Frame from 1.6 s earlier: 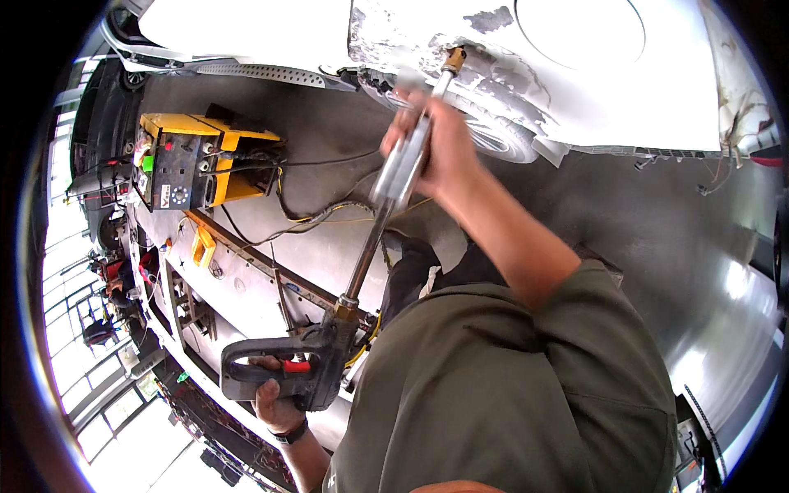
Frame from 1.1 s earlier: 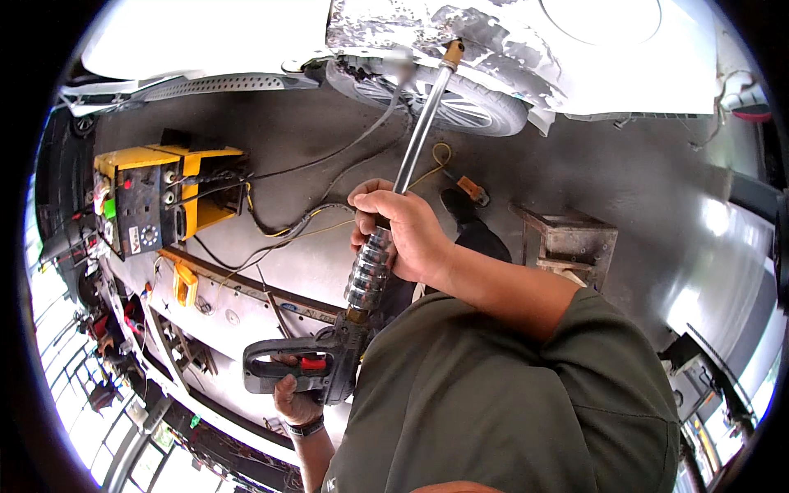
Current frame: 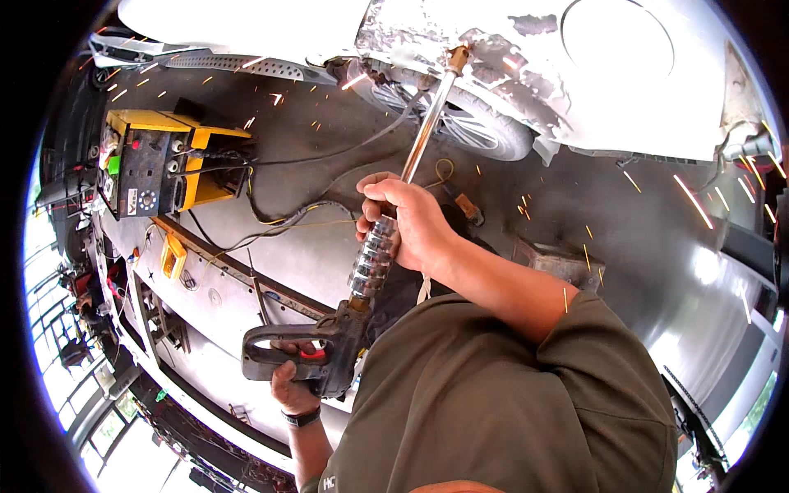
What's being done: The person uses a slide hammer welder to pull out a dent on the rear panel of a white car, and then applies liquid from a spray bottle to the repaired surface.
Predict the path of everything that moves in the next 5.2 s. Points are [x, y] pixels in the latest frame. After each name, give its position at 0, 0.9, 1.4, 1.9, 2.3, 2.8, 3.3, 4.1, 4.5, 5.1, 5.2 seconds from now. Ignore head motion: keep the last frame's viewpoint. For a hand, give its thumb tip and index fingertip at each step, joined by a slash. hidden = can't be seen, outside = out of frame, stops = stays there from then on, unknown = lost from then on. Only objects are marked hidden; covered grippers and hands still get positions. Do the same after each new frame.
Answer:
slide hammer welding gun with black grip: [372, 259] [379, 254] [367, 282] [380, 262] [379, 263] [381, 247] [363, 268] [358, 246] [342, 243] [332, 234] [331, 235]
left hand: [287, 370]/[287, 347] [291, 387]/[282, 361] [290, 391]/[283, 363] [304, 371]/[303, 349] [299, 372]/[299, 349] [294, 383]/[291, 355] [281, 379]/[281, 355] [265, 361]/[268, 341] [252, 347]/[257, 326] [235, 328]/[248, 311] [235, 332]/[246, 316]
right hand: [369, 190]/[363, 191] [395, 125]/[384, 136] [359, 221]/[353, 228] [369, 195]/[365, 202] [369, 195]/[365, 201] [419, 79]/[403, 85] [352, 202]/[345, 208] [354, 175]/[345, 176] [341, 176]/[336, 183] [332, 163]/[324, 175] [333, 164]/[322, 176]

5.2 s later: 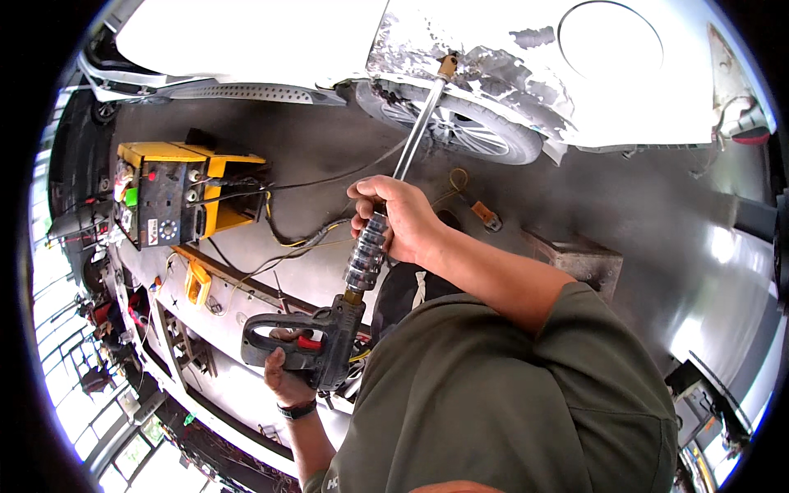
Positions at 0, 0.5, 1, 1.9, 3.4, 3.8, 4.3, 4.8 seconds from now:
slide hammer welding gun with black grip: [367, 251] [379, 245] [362, 260] [367, 242] [319, 294] [342, 253] [340, 241] [312, 290]
left hand: [276, 350]/[286, 334] [272, 376]/[277, 358] [264, 376]/[266, 352] [256, 373]/[260, 349] [213, 391]/[212, 359] [242, 373]/[240, 347] [235, 373]/[228, 344] [210, 399]/[203, 367]
right hand: [365, 185]/[355, 197] [421, 79]/[414, 85] [358, 188]/[349, 194] [415, 77]/[408, 82] [321, 221]/[309, 224] [341, 175]/[332, 182] [376, 108]/[356, 112] [310, 216]/[293, 220]

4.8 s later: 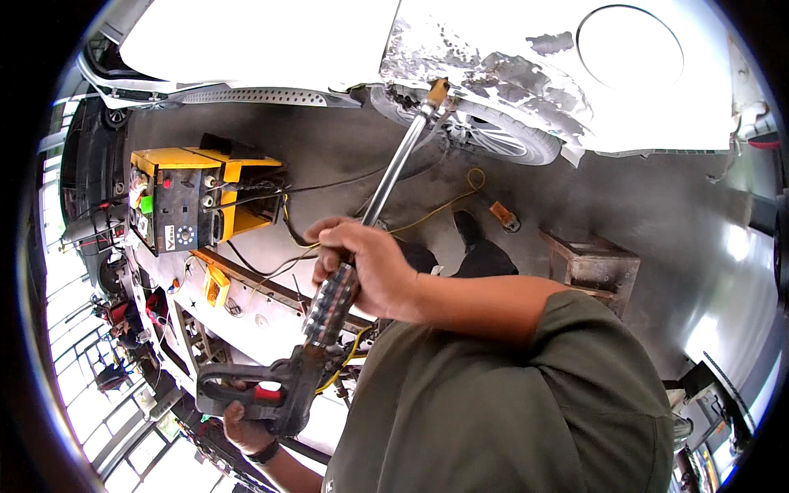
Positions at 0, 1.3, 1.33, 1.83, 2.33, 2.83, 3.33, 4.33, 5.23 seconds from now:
slide hammer welding gun with black grip: [332, 303] [339, 304] [341, 299] [351, 262] [343, 258] [354, 268] [356, 264] [353, 266] [350, 256]
left hand: [233, 407]/[226, 376] [242, 406]/[239, 378] [246, 405]/[239, 375] [258, 381]/[255, 352] [243, 384]/[240, 356] [262, 387]/[261, 361] [264, 387]/[262, 362] [263, 387]/[257, 359] [255, 391]/[249, 363]
right hand: [327, 235]/[310, 238] [334, 237]/[320, 242] [335, 231]/[322, 236] [348, 185]/[334, 190] [365, 147]/[348, 150] [345, 197]/[337, 203] [348, 191]/[337, 194] [344, 193]/[338, 200] [378, 117]/[362, 120]

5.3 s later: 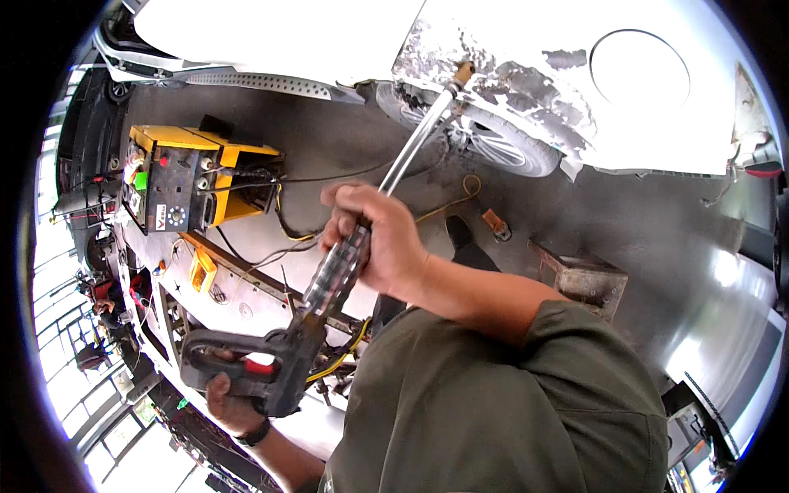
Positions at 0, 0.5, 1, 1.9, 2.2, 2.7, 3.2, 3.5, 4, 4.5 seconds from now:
slide hammer welding gun with black grip: [335, 271] [365, 266] [370, 264] [362, 262] [363, 262] [362, 251] [332, 285] [348, 269] [358, 260] [355, 256]
left hand: [226, 386]/[220, 355] [261, 377]/[260, 349] [267, 382]/[266, 356] [261, 381]/[255, 353] [260, 381]/[252, 352] [255, 382]/[246, 350] [221, 389]/[218, 354] [241, 387]/[235, 356] [253, 384]/[247, 354] [251, 386]/[241, 351]
right hand: [349, 187]/[334, 192] [368, 196]/[359, 199] [369, 192]/[360, 196] [360, 192]/[349, 195] [361, 192]/[350, 195] [365, 174]/[352, 174] [343, 200]/[329, 204] [346, 195]/[337, 198] [358, 184]/[347, 188] [356, 179]/[343, 182]

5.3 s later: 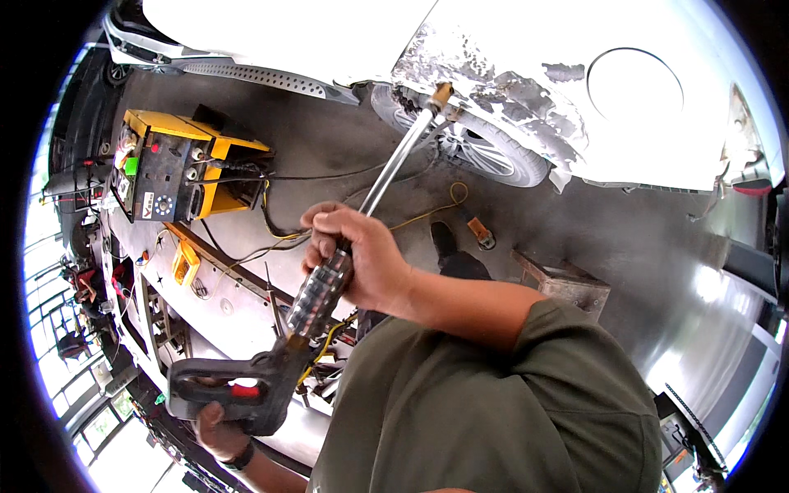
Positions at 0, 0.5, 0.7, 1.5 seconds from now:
slide hammer welding gun with black grip: [320, 293] [354, 254] [353, 253] [345, 250]
left hand: [212, 408]/[202, 372] [249, 380]/[238, 344] [248, 380]/[236, 344] [244, 380]/[230, 343]
right hand: [323, 216]/[310, 219] [358, 175]/[344, 183] [358, 174]/[343, 182] [346, 171]/[333, 178]

